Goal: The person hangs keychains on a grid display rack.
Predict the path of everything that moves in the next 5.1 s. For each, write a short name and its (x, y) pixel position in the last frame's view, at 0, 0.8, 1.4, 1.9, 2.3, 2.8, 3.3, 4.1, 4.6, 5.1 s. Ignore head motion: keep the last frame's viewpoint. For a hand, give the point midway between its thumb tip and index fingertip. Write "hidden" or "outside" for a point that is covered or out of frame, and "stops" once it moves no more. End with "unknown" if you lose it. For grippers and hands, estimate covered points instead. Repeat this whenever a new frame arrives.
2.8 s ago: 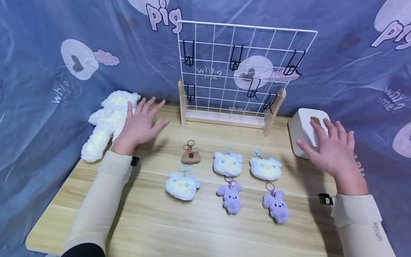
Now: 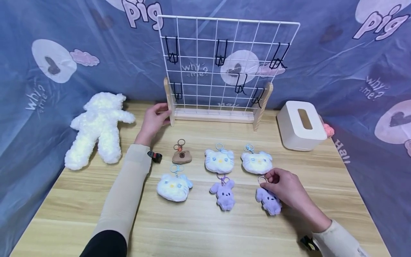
purple plush bunny keychain: (270, 201) (268, 199) (269, 196) (266, 192) (261, 186) (260, 171) (264, 156) (262, 135) (260, 128) (256, 123)
right hand: (269, 185) (273, 184) (275, 181) (274, 176) (276, 172) (281, 163) (283, 146) (279, 126) (278, 119) (274, 112)

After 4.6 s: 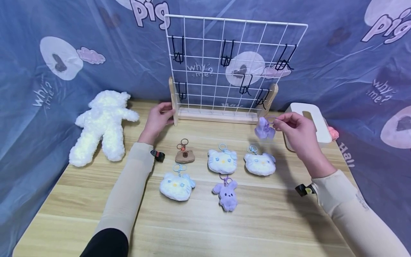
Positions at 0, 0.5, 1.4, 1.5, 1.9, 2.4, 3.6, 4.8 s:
purple plush bunny keychain: (264, 129) (261, 124) (258, 121) (258, 121) (258, 120) stops
right hand: (283, 121) (279, 114) (274, 110) (273, 110) (273, 109) (272, 105) (275, 109) (260, 145)

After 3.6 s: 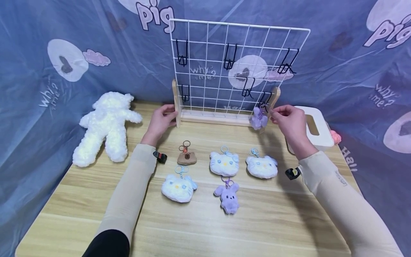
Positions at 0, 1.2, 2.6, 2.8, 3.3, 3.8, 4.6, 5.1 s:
right hand: (277, 112) (262, 147) (260, 152) (260, 153) (259, 149) (261, 146) (265, 142) (266, 141)

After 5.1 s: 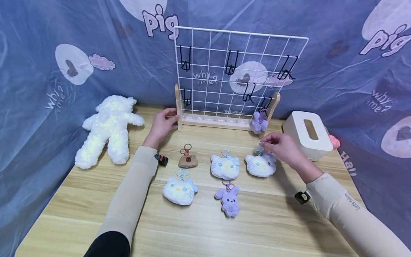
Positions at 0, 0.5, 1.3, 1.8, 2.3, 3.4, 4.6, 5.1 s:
white plush cat-face keychain: (261, 165) (260, 162) (256, 157) (249, 148) (247, 136) (248, 119) (245, 115) (245, 115)
right hand: (266, 145) (266, 142) (265, 140) (263, 135) (261, 122) (261, 100) (258, 98) (257, 96)

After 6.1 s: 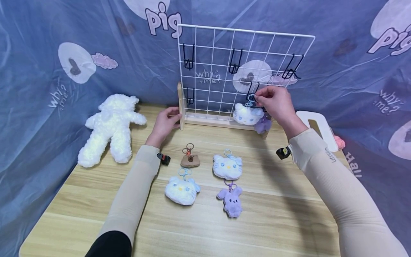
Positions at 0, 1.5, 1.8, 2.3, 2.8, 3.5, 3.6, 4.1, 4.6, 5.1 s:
right hand: (261, 95) (257, 122) (251, 133) (244, 141) (238, 148) (232, 150) stops

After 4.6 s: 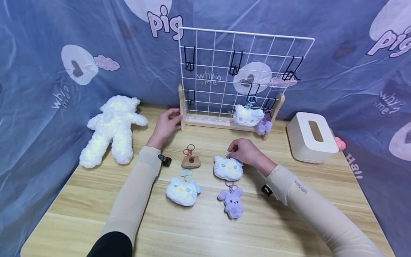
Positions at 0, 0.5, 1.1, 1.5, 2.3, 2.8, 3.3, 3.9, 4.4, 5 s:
white plush cat-face keychain: (228, 168) (228, 169) (228, 168) (228, 168) (226, 162) (224, 158) (220, 153) (214, 146) (207, 136) (199, 130)
right hand: (233, 156) (233, 154) (233, 155) (232, 153) (231, 141) (228, 138) (224, 133) (217, 129) (211, 123) (203, 116)

